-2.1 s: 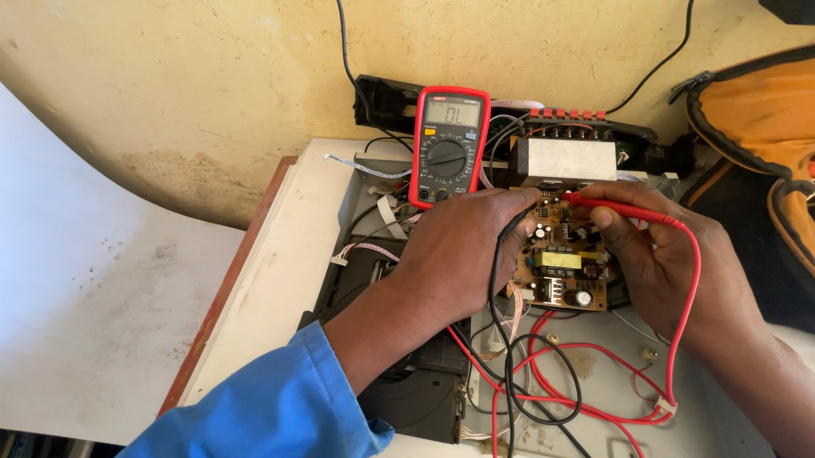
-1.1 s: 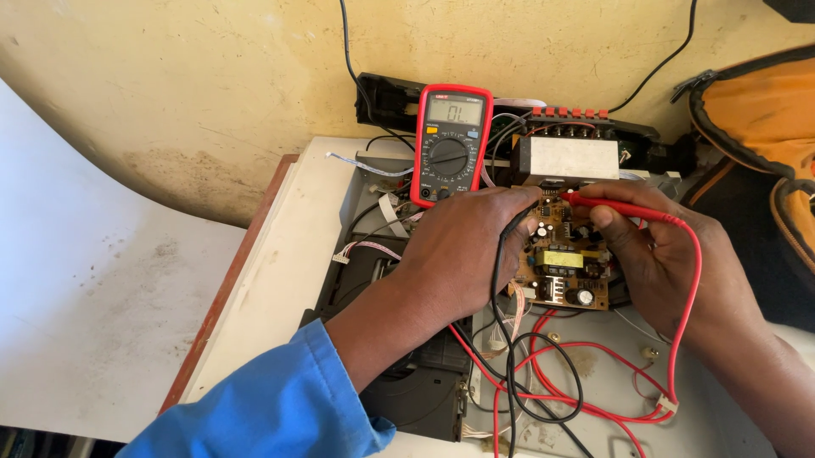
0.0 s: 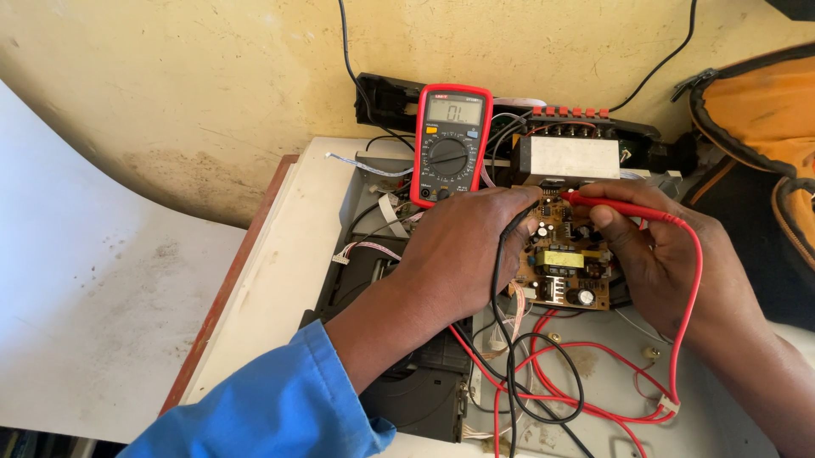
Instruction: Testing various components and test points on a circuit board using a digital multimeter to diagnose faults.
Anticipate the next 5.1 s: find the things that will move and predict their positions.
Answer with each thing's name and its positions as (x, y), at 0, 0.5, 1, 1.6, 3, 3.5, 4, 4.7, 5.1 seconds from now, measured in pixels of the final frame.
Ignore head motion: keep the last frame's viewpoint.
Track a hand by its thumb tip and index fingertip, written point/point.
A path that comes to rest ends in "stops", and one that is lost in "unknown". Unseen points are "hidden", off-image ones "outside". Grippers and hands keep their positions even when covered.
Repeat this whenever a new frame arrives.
left hand: (531, 218)/(541, 193) (532, 219)/(542, 191) (531, 219)/(541, 199) (530, 220)/(543, 199) (529, 220)/(531, 219) (532, 218)/(540, 198) (531, 219)/(531, 220) (530, 219)/(536, 210) (531, 219)/(542, 194)

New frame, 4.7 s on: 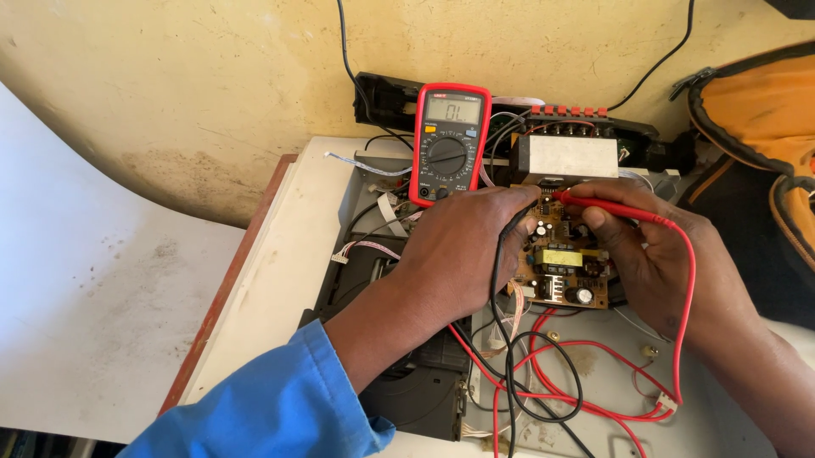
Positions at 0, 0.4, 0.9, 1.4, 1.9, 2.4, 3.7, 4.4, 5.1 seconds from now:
red multimeter probe: (607, 206) (608, 205) (609, 205) (606, 207) (605, 206) (604, 206) (646, 195) (642, 201) (660, 206)
left hand: (529, 218)/(535, 209) (530, 218)/(540, 193) (530, 219)/(538, 205) (530, 220)/(540, 196) (532, 218)/(534, 213) (531, 219)/(540, 193) stops
right hand: (590, 215)/(572, 193) (592, 214)/(573, 194) (591, 212)/(572, 193) (589, 214)/(571, 194) (590, 214)/(570, 193) (589, 214)/(567, 192) (628, 190)/(600, 189) (635, 189)/(602, 205) (653, 190)/(618, 212)

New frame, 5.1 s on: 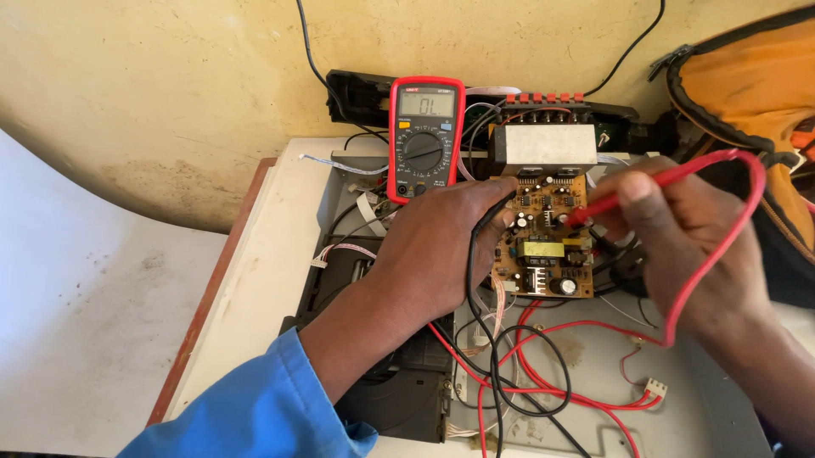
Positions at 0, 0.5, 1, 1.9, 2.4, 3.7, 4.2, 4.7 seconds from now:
red multimeter probe: (635, 190) (593, 230) (597, 225) (589, 236) (591, 203) (571, 216) stops
right hand: (627, 174)/(596, 198) (578, 226)/(566, 249) (582, 221)/(565, 242) (577, 231)/(561, 254) (576, 206)/(557, 195) (557, 228)/(536, 205) stops

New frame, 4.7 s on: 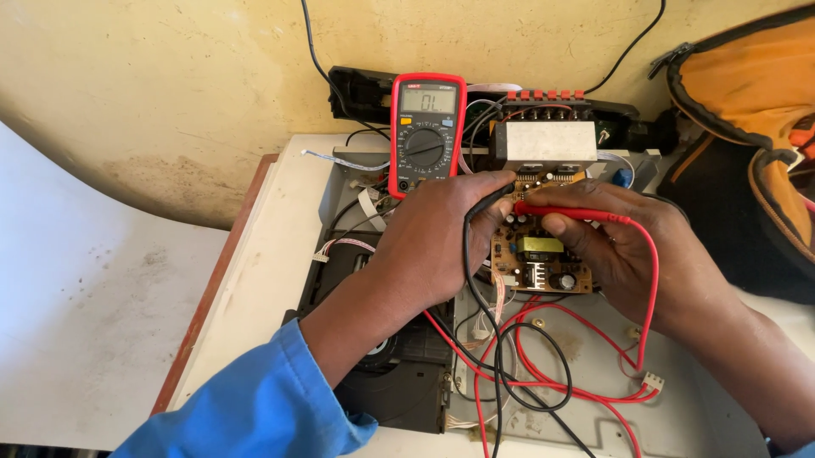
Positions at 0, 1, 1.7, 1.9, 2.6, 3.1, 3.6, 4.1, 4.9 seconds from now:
red multimeter probe: (564, 212) (617, 186) (631, 186) (627, 184) (627, 183) (619, 187) (621, 183) (650, 172) (647, 189)
black multimeter probe: (493, 197) (504, 213) (516, 213) (515, 206) (514, 207) (517, 205) (508, 209) stops
left hand: (509, 201)/(514, 171) (515, 216)/(533, 190) (523, 221)/(541, 185) (524, 212)/(546, 180) (526, 214)/(544, 181) (528, 211)/(542, 177) (514, 217)/(530, 182) stops
right hand: (552, 222)/(530, 201) (596, 170)/(578, 180) (595, 190)/(591, 183) (599, 183)/(591, 178) (609, 173)/(592, 181) (599, 177)/(588, 184) (598, 175)/(594, 180) (633, 157)/(619, 174) (629, 179)/(616, 187)

